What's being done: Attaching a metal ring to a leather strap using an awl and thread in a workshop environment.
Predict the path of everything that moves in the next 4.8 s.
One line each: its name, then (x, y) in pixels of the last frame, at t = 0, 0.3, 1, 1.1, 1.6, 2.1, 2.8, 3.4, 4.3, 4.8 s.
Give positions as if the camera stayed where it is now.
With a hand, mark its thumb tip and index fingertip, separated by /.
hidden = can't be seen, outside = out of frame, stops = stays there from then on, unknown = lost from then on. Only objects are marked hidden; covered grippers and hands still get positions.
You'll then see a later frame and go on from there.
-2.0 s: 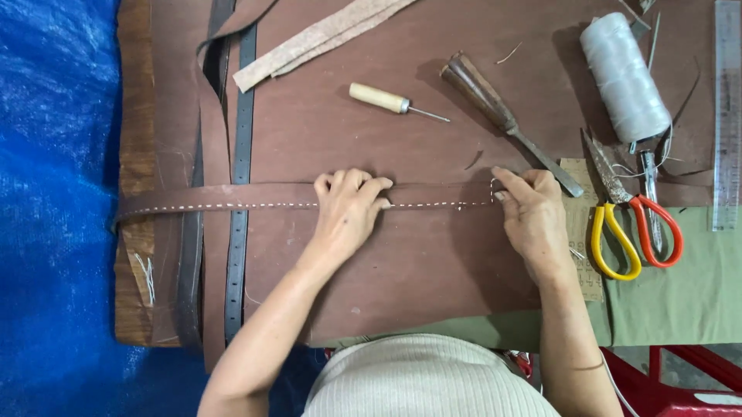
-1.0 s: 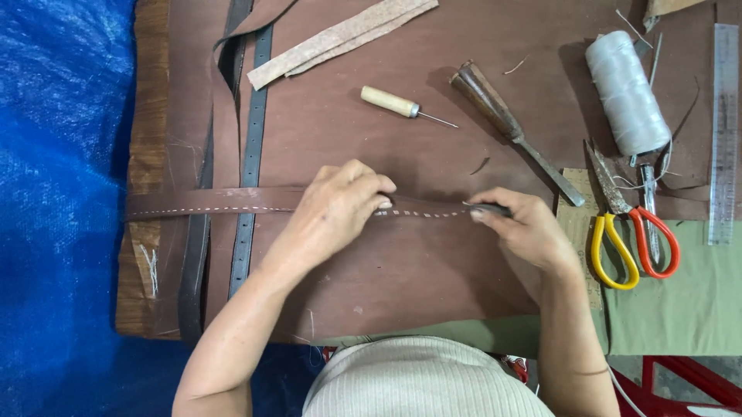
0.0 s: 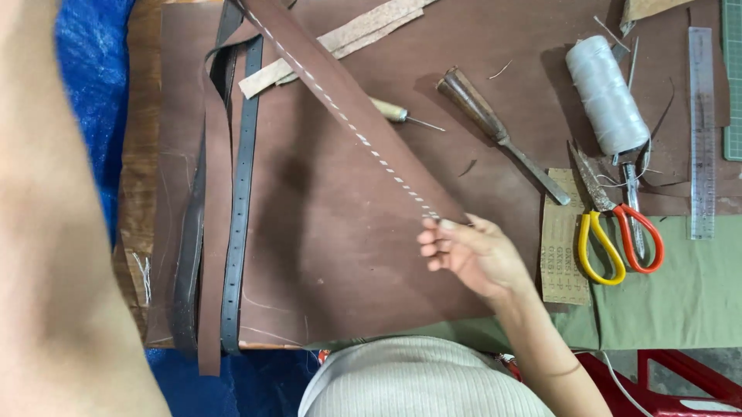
brown leather strap with white stitching: (336, 95) (326, 136) (306, 106) (309, 107) (311, 109) (308, 110) (313, 115) (317, 120) (295, 107) (292, 97)
awl with light wooden handle: (397, 114) (397, 114) (397, 114) (397, 114) (415, 109) (437, 103) (440, 92) (475, 188) hidden hidden
right hand: (444, 225)/(428, 221) (407, 225)/(392, 220) (453, 151)/(456, 139) (441, 123)/(441, 112) (420, 129)/(430, 112) (489, 187)/(490, 186) (433, 106)/(452, 100) (475, 205)/(474, 170) (508, 299)/(520, 281) unknown

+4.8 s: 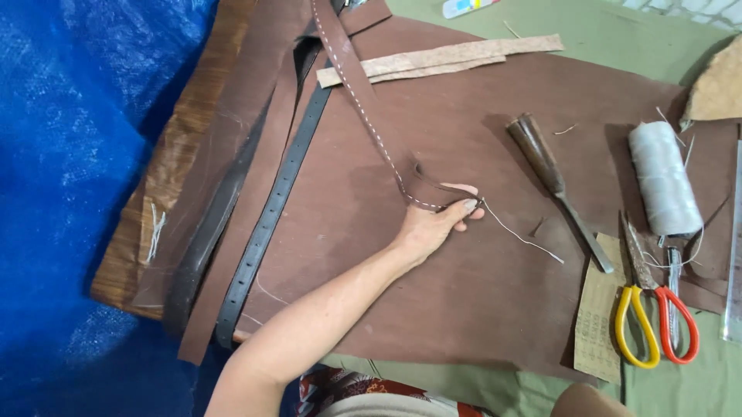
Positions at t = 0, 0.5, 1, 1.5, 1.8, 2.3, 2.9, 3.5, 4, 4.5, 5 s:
brown leather strap with white stitching: (365, 102) (378, 119) (388, 131) (390, 135) (391, 136) (390, 136) (395, 142) stops
awl with light wooden handle: hidden hidden (543, 240) (537, 230) (522, 245) (495, 260) (487, 261) (486, 259) (485, 258) stops
left hand: (474, 200)/(477, 185) (472, 198)/(475, 183) (471, 200)/(475, 187) (473, 202)/(474, 194) (479, 196)/(479, 195) (481, 194)/(480, 198) (476, 200)/(473, 184) (480, 202)/(478, 189) (481, 203)/(479, 189) (481, 204)/(480, 191) (481, 204)/(484, 199)

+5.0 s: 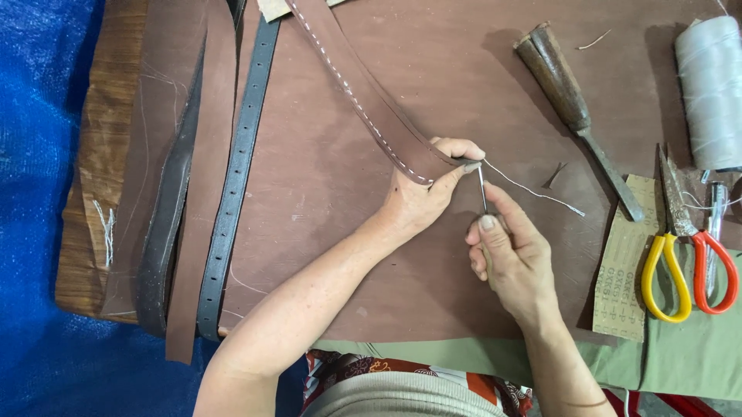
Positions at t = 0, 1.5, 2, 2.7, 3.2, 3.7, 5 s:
brown leather strap with white stitching: (366, 93) (366, 91) (370, 106) (372, 107) (377, 113) (358, 98) (347, 73)
awl with light wooden handle: (487, 220) (500, 220) (504, 228) (505, 236) (505, 237) (502, 218) (492, 197)
left hand: (476, 159)/(480, 153) (481, 179)/(487, 181) (484, 198)/(498, 202) (497, 208)/(511, 210) (501, 209)/(515, 216) (490, 182)/(497, 183) (449, 152)/(466, 157)
right hand: (488, 218)/(485, 187) (529, 171)/(506, 174) (516, 167)/(505, 188) (523, 181)/(514, 199) (522, 187)/(513, 204) (527, 173)/(513, 180) (475, 207)/(487, 187)

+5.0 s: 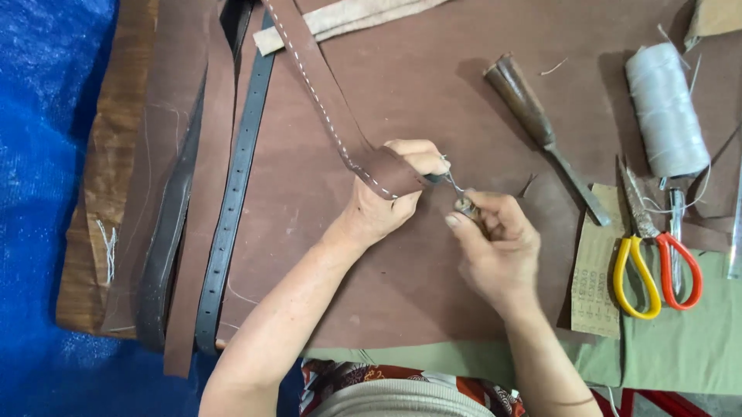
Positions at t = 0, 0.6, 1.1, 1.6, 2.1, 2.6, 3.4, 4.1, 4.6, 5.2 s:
brown leather strap with white stitching: (332, 102) (358, 133) (356, 131) (356, 126) (364, 136) (362, 138) (356, 134) (353, 136) (350, 134) (337, 113)
left hand: (425, 169)/(441, 173) (471, 224)/(479, 219) (482, 222)/(470, 214) (497, 218)/(484, 231) (490, 222)/(485, 233) (496, 223)/(491, 233) (493, 229)/(486, 231) (485, 229)/(483, 235) (486, 234)/(485, 243) (502, 238)/(499, 248)
right hand: (453, 219)/(463, 200) (502, 195)/(485, 201) (503, 203)/(496, 206) (503, 203)/(495, 204) (501, 211)/(492, 214) (502, 213)/(493, 215) (507, 214)/(501, 213) (506, 216)/(498, 219) (498, 220)/(488, 222) (502, 224)/(492, 229)

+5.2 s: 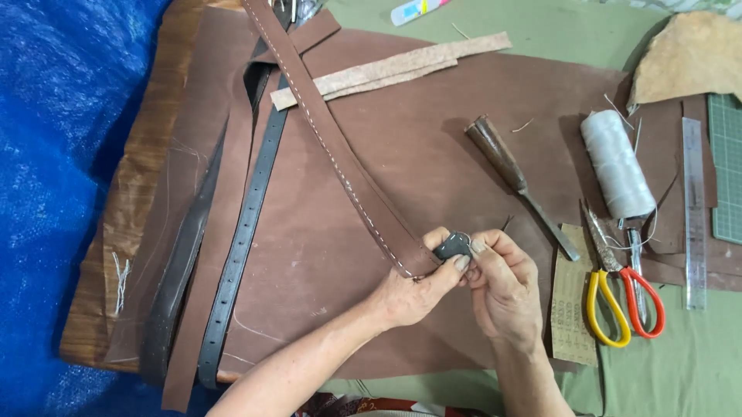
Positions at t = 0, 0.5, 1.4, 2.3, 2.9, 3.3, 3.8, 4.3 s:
brown leather strap with white stitching: (339, 148) (339, 162) (358, 187) (354, 181) (364, 186) (365, 188) (364, 185) (356, 176)
left hand: (477, 255)/(475, 264) (463, 253)/(459, 263) (470, 260)/(463, 268) (461, 247)/(459, 257) (465, 252)/(460, 261) (471, 257)/(469, 261) (465, 252)/(461, 258) (456, 241)/(457, 201)
right hand: (478, 245)/(470, 249) (475, 241)/(466, 245) (486, 255)/(480, 254) (483, 241)/(474, 240) (484, 245)/(479, 243) (488, 251)/(482, 249) (486, 248)/(481, 246) (486, 233)/(480, 233)

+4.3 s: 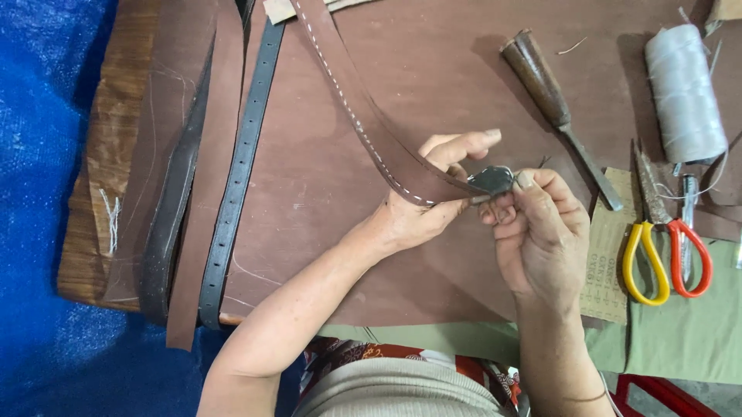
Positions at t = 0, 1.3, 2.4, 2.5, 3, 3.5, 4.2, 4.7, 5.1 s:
brown leather strap with white stitching: (366, 111) (354, 101) (371, 127) stops
awl with light wooden handle: hidden (436, 221) hidden hidden hidden hidden hidden (442, 240) (437, 244)
left hand: (483, 191)/(488, 143) (458, 160)/(466, 151) (486, 199)/(488, 184) (487, 199)/(487, 185) (483, 195)/(481, 180) (479, 194)/(476, 179) (491, 208)/(498, 204) (477, 192)/(491, 185) (480, 197)/(497, 177)
right hand: (521, 182)/(513, 183) (461, 166)/(463, 156) (518, 163)/(520, 173) (514, 162)/(518, 175) (505, 176)/(507, 179) (509, 186)/(512, 192) (508, 188)/(506, 191) (506, 197)/(505, 195) (497, 176)/(502, 181)

